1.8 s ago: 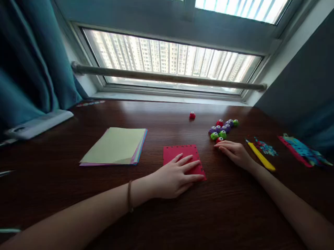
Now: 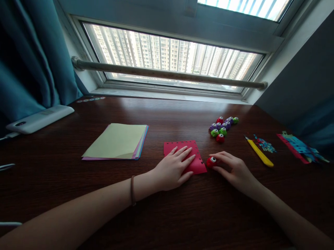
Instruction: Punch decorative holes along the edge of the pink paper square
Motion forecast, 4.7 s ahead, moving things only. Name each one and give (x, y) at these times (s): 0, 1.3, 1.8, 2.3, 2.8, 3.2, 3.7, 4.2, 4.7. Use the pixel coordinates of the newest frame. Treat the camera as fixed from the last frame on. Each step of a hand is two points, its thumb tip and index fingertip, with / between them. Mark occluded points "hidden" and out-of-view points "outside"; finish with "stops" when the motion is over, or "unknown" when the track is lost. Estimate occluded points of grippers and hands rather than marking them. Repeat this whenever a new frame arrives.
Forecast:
red craft hole punch: (211, 162) (206, 167) (205, 166) (206, 167) hidden hidden hidden hidden (206, 166)
right hand: (215, 167)/(210, 158) (210, 173)/(206, 162) (210, 171)/(205, 164) (210, 174)/(206, 157) (212, 175)/(207, 161) (206, 176)/(209, 169) (206, 178)/(206, 167) (208, 176)/(210, 171) (209, 172)/(204, 163)

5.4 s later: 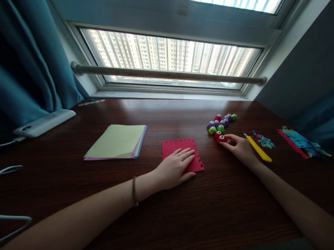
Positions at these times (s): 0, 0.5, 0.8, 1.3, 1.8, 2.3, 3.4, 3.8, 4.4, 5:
pink paper square: (182, 155) (180, 148) (189, 163) (197, 153) (197, 155) (194, 176) (182, 188) (182, 190) (175, 201) (165, 192)
tiny pink paper scrap: hidden hidden hidden hidden hidden hidden hidden hidden (204, 177) (255, 144)
left hand: (195, 175)/(197, 155) (186, 155)/(189, 155) (192, 161)/(194, 162) (191, 177)/(200, 166) (191, 176)/(201, 169) (202, 183)/(212, 169) (205, 192)/(205, 199) unknown
right hand: (220, 143)/(222, 138) (215, 148)/(216, 145) (198, 159)/(198, 149) (207, 174)/(208, 156) (207, 173)/(208, 157) (210, 186)/(204, 153) (210, 198)/(196, 165) (208, 185)/(197, 158) (207, 170)/(204, 159) (215, 144)/(216, 141)

